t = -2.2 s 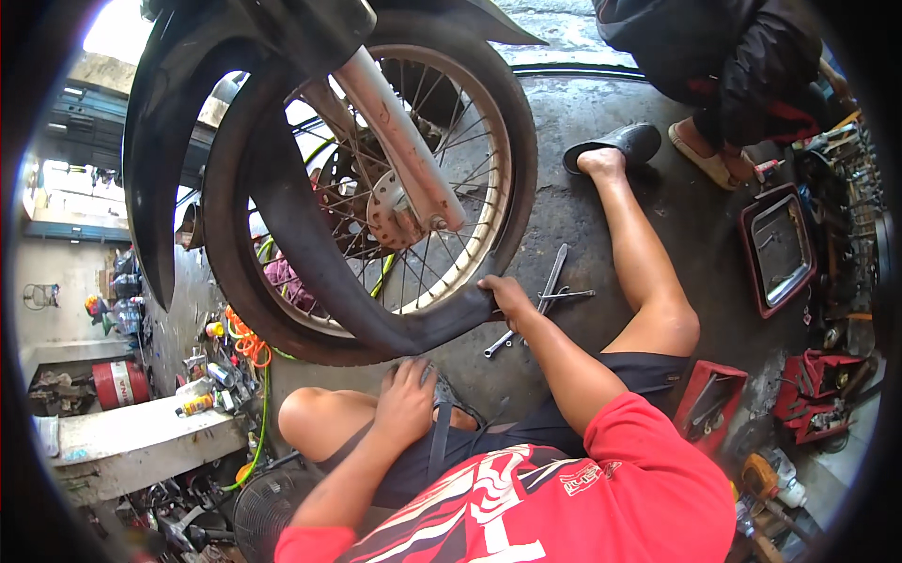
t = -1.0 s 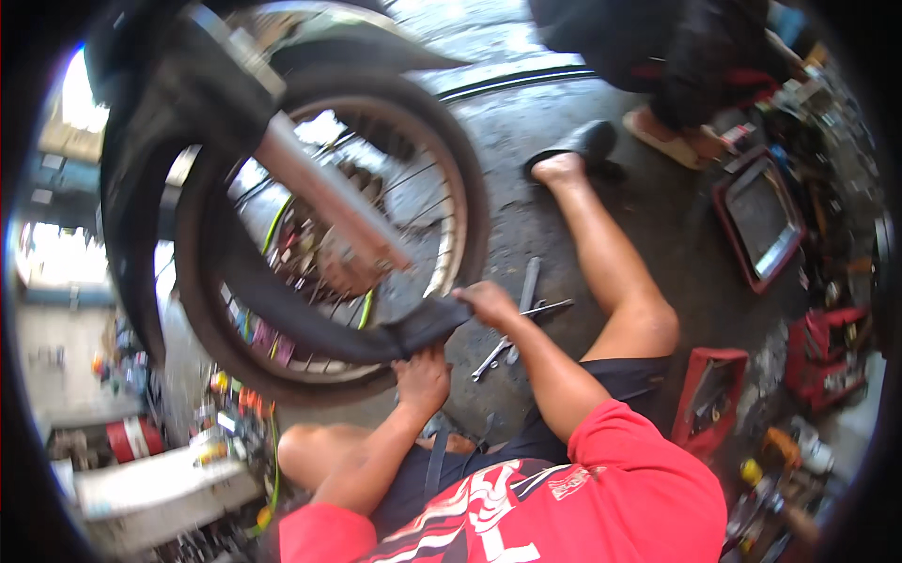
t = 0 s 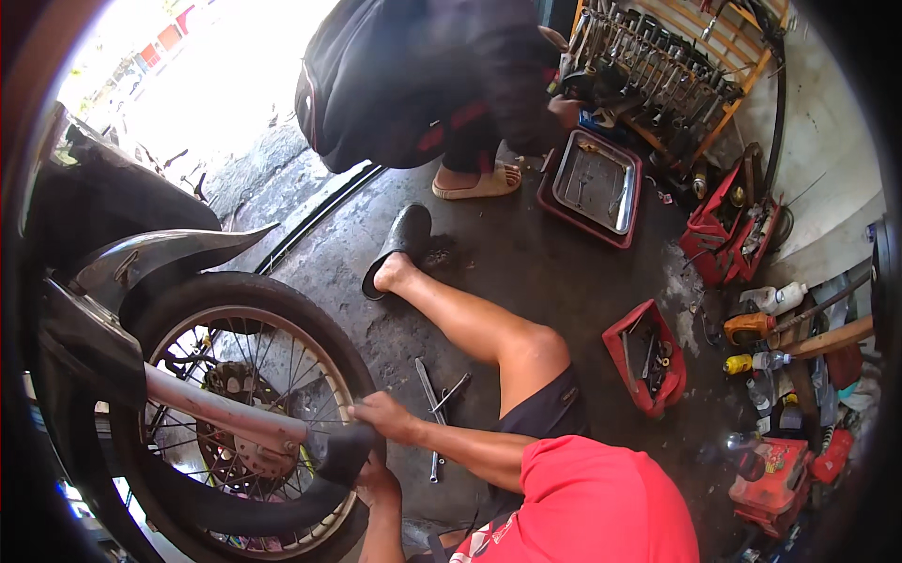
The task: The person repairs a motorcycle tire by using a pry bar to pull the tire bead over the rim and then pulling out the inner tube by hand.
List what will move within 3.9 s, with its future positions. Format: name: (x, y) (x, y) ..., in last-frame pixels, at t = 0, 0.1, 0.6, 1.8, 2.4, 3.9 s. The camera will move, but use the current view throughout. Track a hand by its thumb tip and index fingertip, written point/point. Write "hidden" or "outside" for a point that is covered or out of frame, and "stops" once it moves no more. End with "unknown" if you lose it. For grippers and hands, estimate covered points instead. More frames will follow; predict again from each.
black rubber inner tube: (261, 515) (273, 516) (273, 497) (264, 480) (268, 478) (311, 471)
left hand: (381, 465)/(368, 445) (381, 466)/(368, 446) (380, 506)/(371, 484) (387, 473)/(355, 441) (371, 477)/(353, 449) (397, 485)/(360, 454)
right hand: (351, 411)/(370, 425) (347, 405)/(359, 423) (376, 441)/(380, 428) (370, 445)/(362, 426) (357, 470)/(369, 461) (387, 453)/(390, 439)

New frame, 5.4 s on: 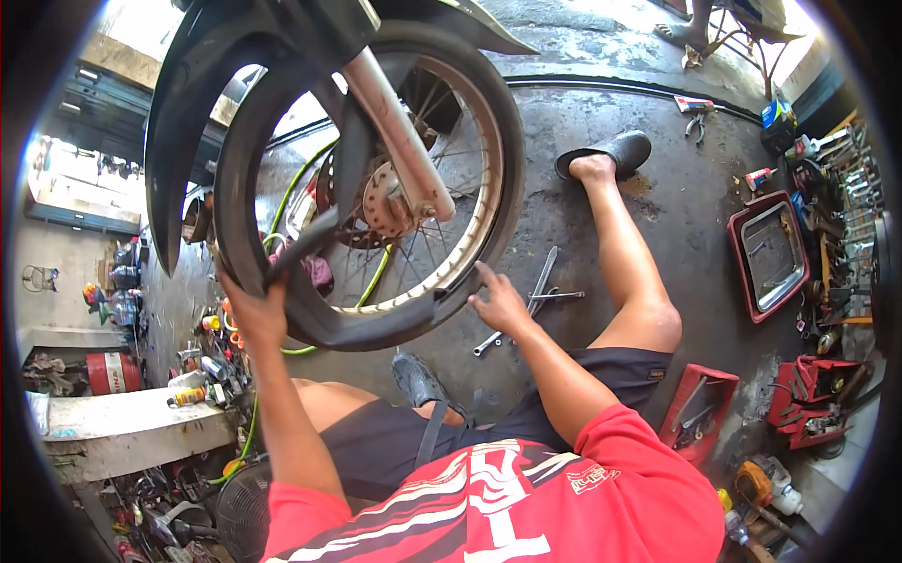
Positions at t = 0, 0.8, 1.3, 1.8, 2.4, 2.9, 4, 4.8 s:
black rubber inner tube: (310, 303) (272, 207) (354, 174) (356, 159) (357, 141) (397, 120) (412, 189) (352, 208)
spoked motorcycle wheel with tire: (374, 190) (374, 182) (366, 191) (350, 190) (360, 198) (351, 207) (330, 209) (328, 211)
left hand: (283, 270)/(220, 255) (262, 260)/(244, 268) (291, 272)/(268, 267) (268, 256)/(222, 240) (286, 272)/(255, 271) (289, 266)/(258, 265) (292, 271)/(258, 268) (263, 287)/(258, 271)
right hand: (475, 301)/(482, 267) (467, 111)/(446, 75) (507, 144)/(514, 129) (518, 209)/(523, 200) (518, 207)/(510, 210) (634, 151)/(615, 146) (551, 211)/(561, 190) (318, 201)/(303, 212)

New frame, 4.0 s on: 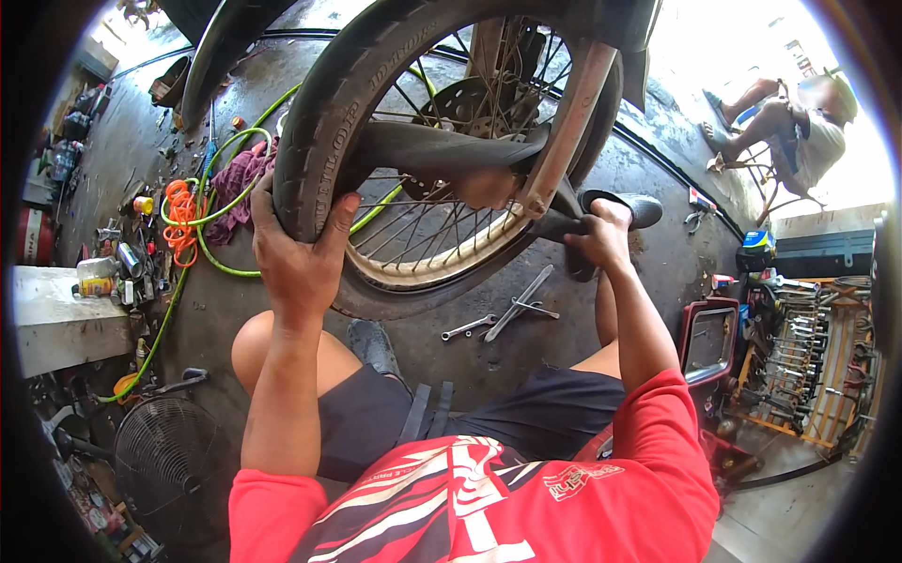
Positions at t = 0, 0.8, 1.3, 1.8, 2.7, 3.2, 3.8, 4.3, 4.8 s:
black rubber inner tube: (451, 152) (471, 160) (461, 209) (486, 190) (494, 193) (496, 197) (474, 215) (478, 164) (460, 195)
left hand: (363, 196)/(295, 169) (321, 204)/(289, 172) (308, 195)/(295, 170) (316, 203)/(294, 175) (308, 210)/(298, 185) (306, 161)/(359, 180) (303, 176)/(338, 204) (328, 233)/(327, 224) (412, 252)/(423, 201)
right hand: (577, 238)/(591, 223) (439, 130)/(396, 127) (406, 236)/(398, 234) (466, 202)/(421, 245) (398, 273)/(407, 242) (430, 254)/(398, 250) (405, 267)/(390, 283) (419, 254)/(416, 260) (425, 269)/(414, 263)

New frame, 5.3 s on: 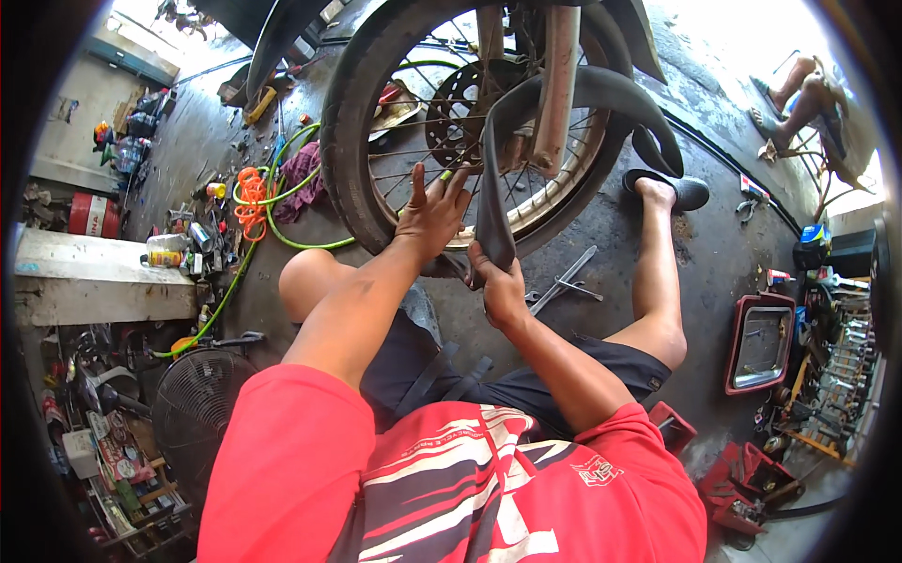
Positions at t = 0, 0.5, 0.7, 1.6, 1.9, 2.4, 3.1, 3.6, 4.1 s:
black rubber inner tube: (493, 176) (503, 174) (492, 162) (509, 181) (476, 177) (467, 163) (472, 151) (450, 142) (501, 175)
left hand: (457, 221)/(463, 188) (462, 221)/(484, 203) (478, 232)/(500, 217) (482, 230)/(478, 230) (490, 235)/(487, 223) (474, 233)/(484, 220) (461, 253)/(485, 238) (464, 238)/(460, 233) (478, 262)/(487, 249)
right hand: (478, 242)/(470, 257) (469, 259)/(457, 263) (466, 255)/(454, 266) (520, 276)/(515, 299) (485, 291)/(503, 249) (499, 277)/(489, 252) (494, 276)/(491, 267) (481, 282)/(488, 253) (485, 263)/(485, 257)

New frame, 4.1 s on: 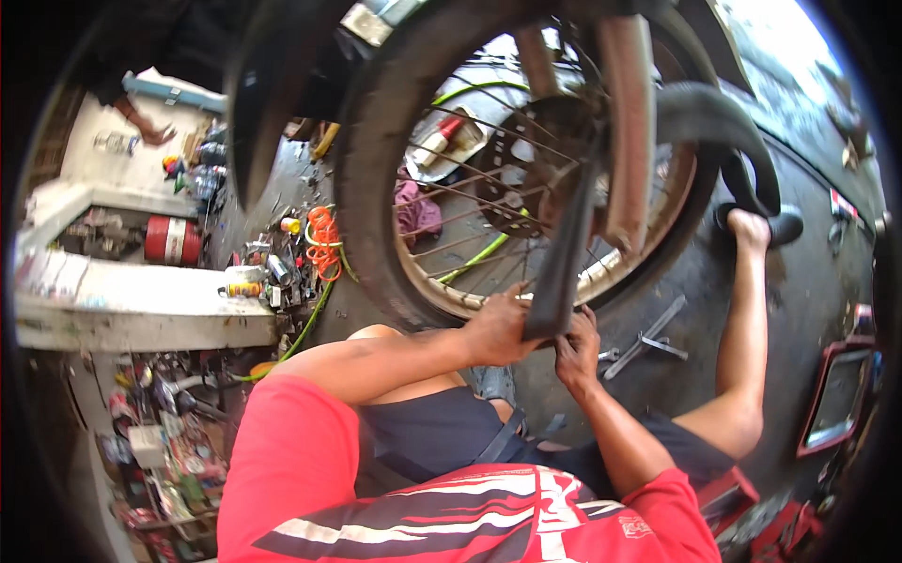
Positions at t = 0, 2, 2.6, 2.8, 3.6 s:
black rubber inner tube: (571, 232) (568, 230) (549, 187) (535, 186) (543, 167)
left hand: (544, 340)/(554, 326) (529, 357)/(546, 307) (518, 328)/(532, 318) (469, 331)/(468, 331) (541, 352)/(544, 306)
right hand: (556, 332)/(556, 325) (577, 311)/(562, 314) (599, 384)/(607, 345) (624, 375)/(637, 331) (578, 305)/(576, 303)

